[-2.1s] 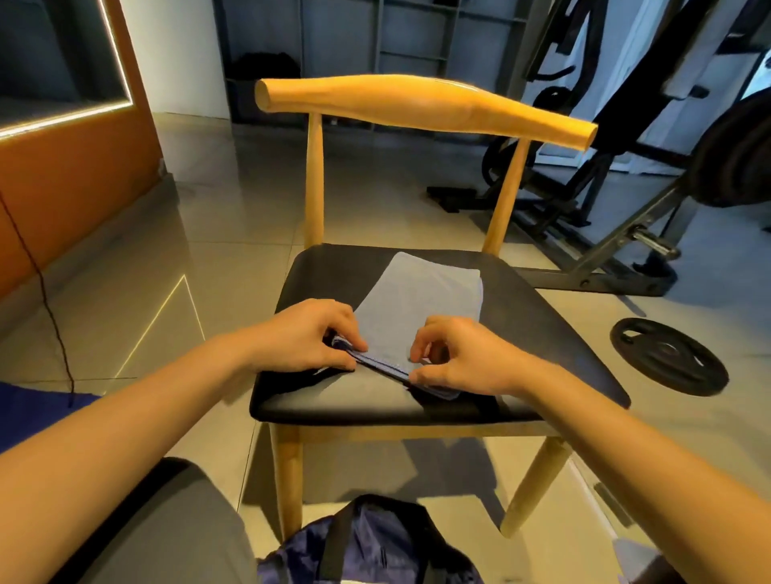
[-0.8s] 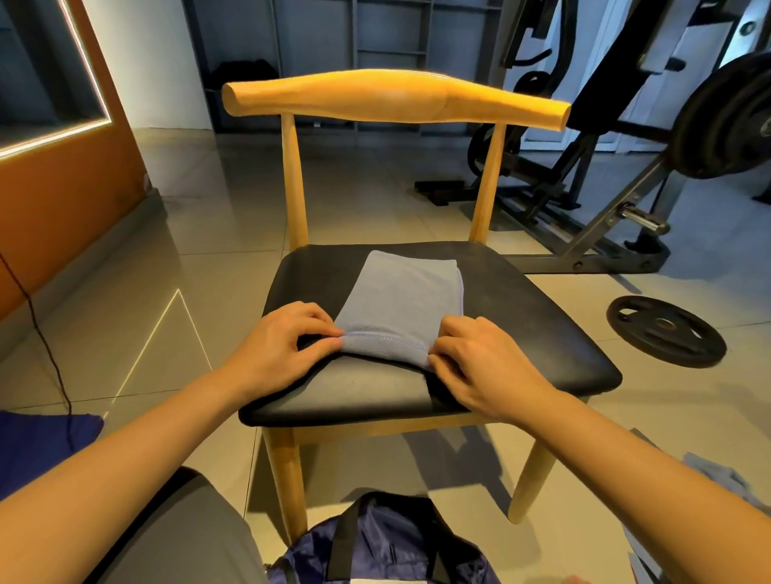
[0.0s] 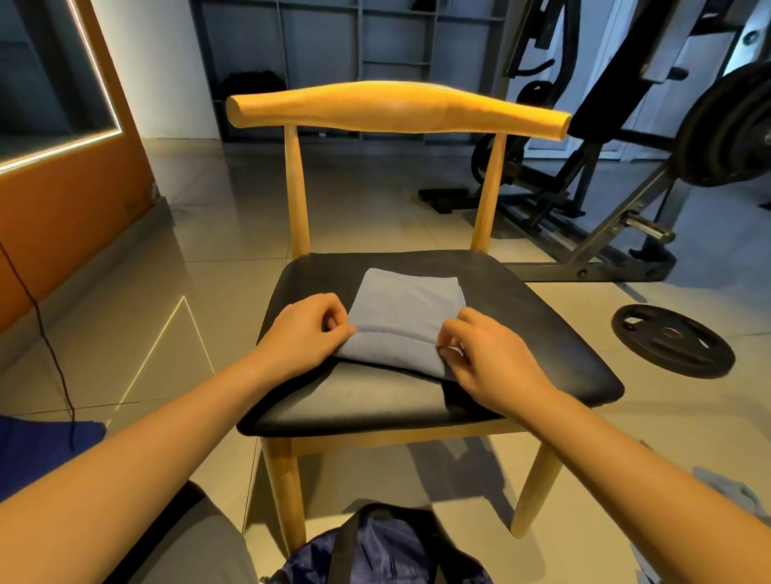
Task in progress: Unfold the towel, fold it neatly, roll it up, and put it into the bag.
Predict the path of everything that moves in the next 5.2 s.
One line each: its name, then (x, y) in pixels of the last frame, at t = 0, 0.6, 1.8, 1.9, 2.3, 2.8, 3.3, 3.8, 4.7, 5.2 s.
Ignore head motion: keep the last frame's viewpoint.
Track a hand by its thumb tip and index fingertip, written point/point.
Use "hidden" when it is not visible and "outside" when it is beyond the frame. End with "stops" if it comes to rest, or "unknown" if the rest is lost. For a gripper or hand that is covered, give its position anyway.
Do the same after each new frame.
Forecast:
blue-grey towel: (404, 323) (406, 326) (411, 337) (410, 336) (413, 330) (415, 323) (414, 313) (406, 317) (450, 464) outside
left hand: (355, 325)/(343, 333) (355, 322)/(351, 342) (377, 312)/(365, 321) (378, 311)/(373, 316) (377, 313)/(380, 315) (397, 302)/(397, 305) (405, 292)/(409, 302) (416, 304)/(389, 315) (463, 391)/(433, 400) (496, 570)/(448, 555)
right hand: (445, 347)/(444, 348) (448, 344)/(469, 364) (457, 334)/(458, 334) (457, 335)/(455, 341) (448, 327)/(451, 345) (436, 315)/(427, 314) (432, 303)/(431, 309) (435, 310)/(427, 300) (421, 463)/(411, 411) outside

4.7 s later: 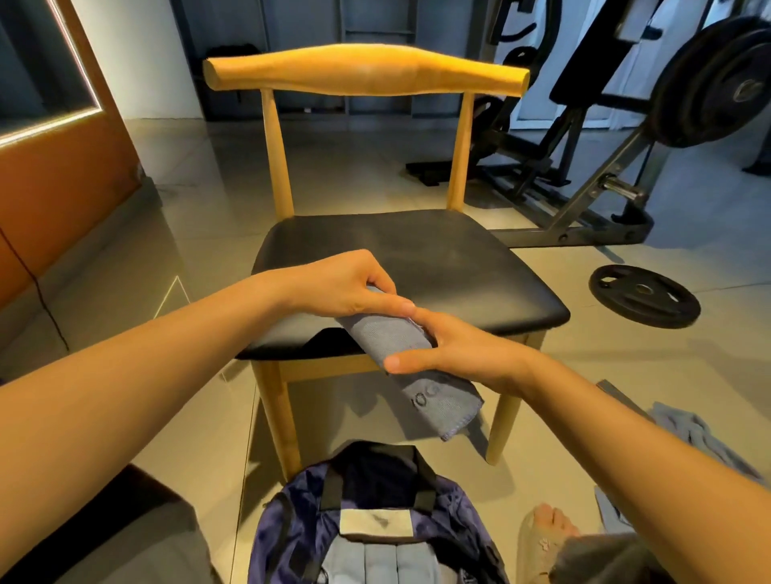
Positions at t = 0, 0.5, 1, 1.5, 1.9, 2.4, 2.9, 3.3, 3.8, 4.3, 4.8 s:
blue-grey towel: (410, 367) (444, 528) outside outside (443, 565) (445, 579) outside outside outside stops
navy duffel bag: (376, 530) (376, 530) (376, 530) (385, 570) (380, 560) (379, 559) (377, 563) (381, 571) stops
left hand: (419, 307)/(396, 320) (450, 452)/(413, 448) (428, 502)/(421, 508) (428, 528)/(420, 532) (430, 502)/(428, 509) (436, 542)/(420, 538) (452, 582)/(450, 529) outside/(447, 535) outside/(448, 541) outside/(446, 546) outside/(445, 547)
right hand: (383, 363)/(378, 330) (421, 486)/(433, 501) outside outside (461, 561)/(465, 575) (444, 579)/(457, 576) outside outside/(469, 583) outside outside outside

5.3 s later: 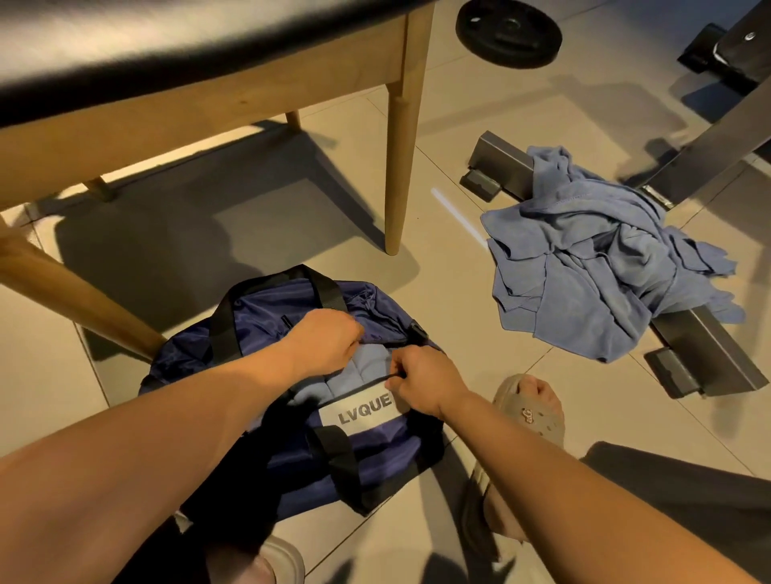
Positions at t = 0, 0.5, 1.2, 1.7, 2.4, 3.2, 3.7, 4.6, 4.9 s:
blue-grey towel: hidden hidden (598, 197) (607, 195) (646, 106) outside outside outside outside
navy duffel bag: (301, 391) (305, 391) (274, 321) stops
left hand: (351, 338)/(345, 346) (353, 331)/(350, 331) (515, 266)/(507, 261) (593, 217)/(575, 186) outside/(629, 3) unknown
right hand: (390, 376)/(401, 380) (399, 375)/(404, 369) (602, 255)/(604, 249) (627, 220)/(630, 213) (712, 45)/(705, 56) unknown

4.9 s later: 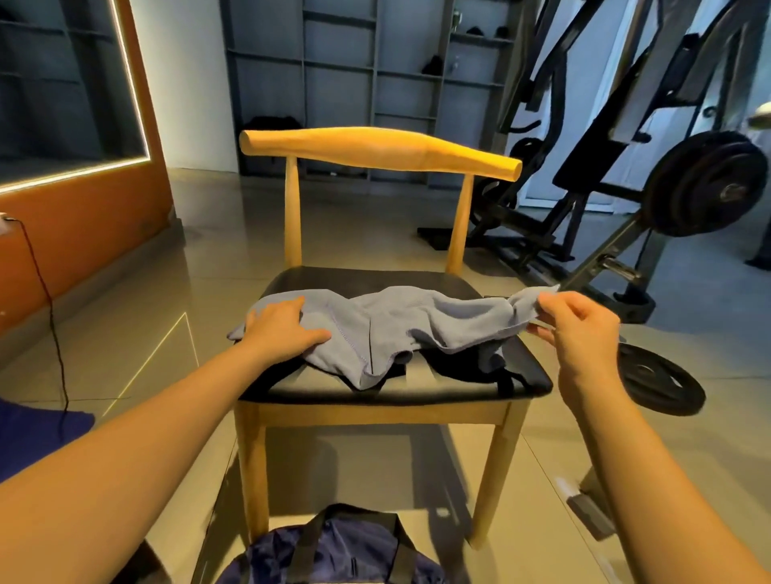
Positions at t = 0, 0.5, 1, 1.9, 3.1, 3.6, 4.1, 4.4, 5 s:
blue-grey towel: (392, 328) (400, 327) (407, 325) (408, 340) (416, 356) (438, 366) (455, 391) (459, 397) (456, 377)
left hand: (328, 328)/(305, 300) (339, 298)/(338, 307) (367, 212)/(378, 212) (425, 280)/(434, 279) (333, 388)/(321, 392) (421, 289)/(434, 292) (523, 377)/(527, 379) (533, 379)/(535, 381) (511, 345)/(513, 344)
right hand: (539, 300)/(526, 307) (544, 307)/(548, 305) (502, 225)/(494, 229) (449, 273)/(435, 274) (533, 354)/(520, 353) (520, 409)/(513, 399) (534, 418)/(524, 404) (545, 398)/(535, 388) (536, 347)/(520, 340)

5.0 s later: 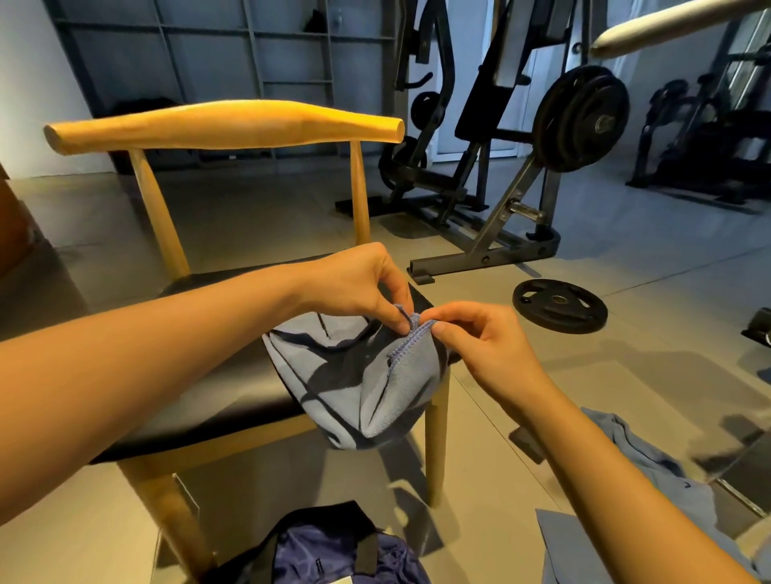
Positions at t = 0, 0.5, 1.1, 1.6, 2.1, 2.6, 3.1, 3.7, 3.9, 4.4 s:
blue-grey towel: (359, 373) (348, 366) (343, 364) (328, 305) (256, 245) (244, 276) (265, 292) (285, 335) (300, 325) (308, 331)
left hand: (410, 325)/(413, 323) (368, 306)/(367, 301) (352, 286)/(352, 287) (174, 202)/(191, 202) (4, 93)/(4, 82) outside outside (105, 203)/(105, 202) (156, 224)/(152, 231) (197, 273)/(198, 273)
right hand: (433, 322)/(417, 319) (405, 308)/(389, 307) (391, 300)/(375, 301) (445, 227)/(429, 223) (413, 68)/(391, 62) (420, 12)/outside (425, 70)/(404, 61) (391, 166)/(382, 166) (381, 189)/(371, 187) (353, 238)/(347, 237)

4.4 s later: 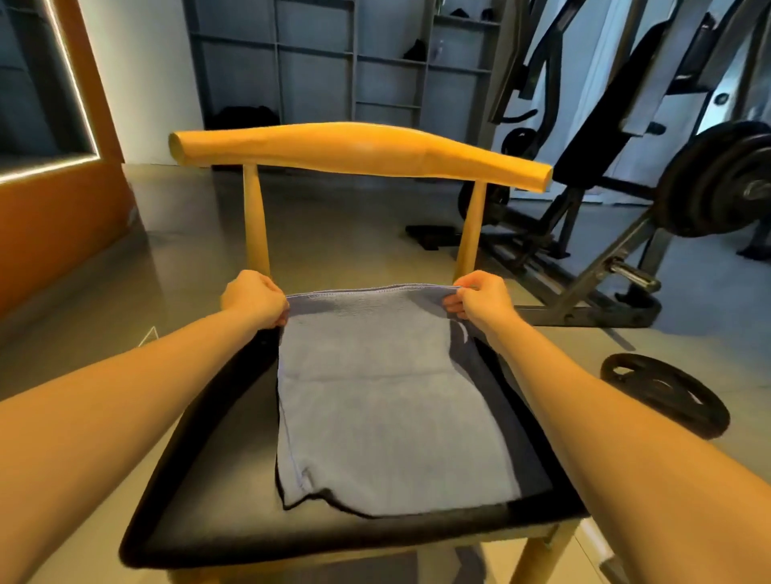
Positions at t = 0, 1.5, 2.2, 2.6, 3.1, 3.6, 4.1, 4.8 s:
blue-grey towel: (392, 397) (393, 408) (393, 406) (391, 407) (392, 405) (383, 416) (385, 414) (388, 422)
left hand: (282, 306)/(284, 307) (304, 447)/(300, 450) (306, 466)/(285, 483) (305, 452)/(283, 461) (268, 438)/(280, 442) (266, 486)/(264, 481) (269, 506)/(274, 493) (256, 514)/(266, 494)
right hand: (462, 295)/(454, 291) (500, 473)/(491, 468) (505, 467)/(492, 460) (502, 467)/(491, 461) (502, 467)/(492, 465) (505, 477)/(493, 472) (519, 472)/(505, 465) (526, 484)/(520, 483)

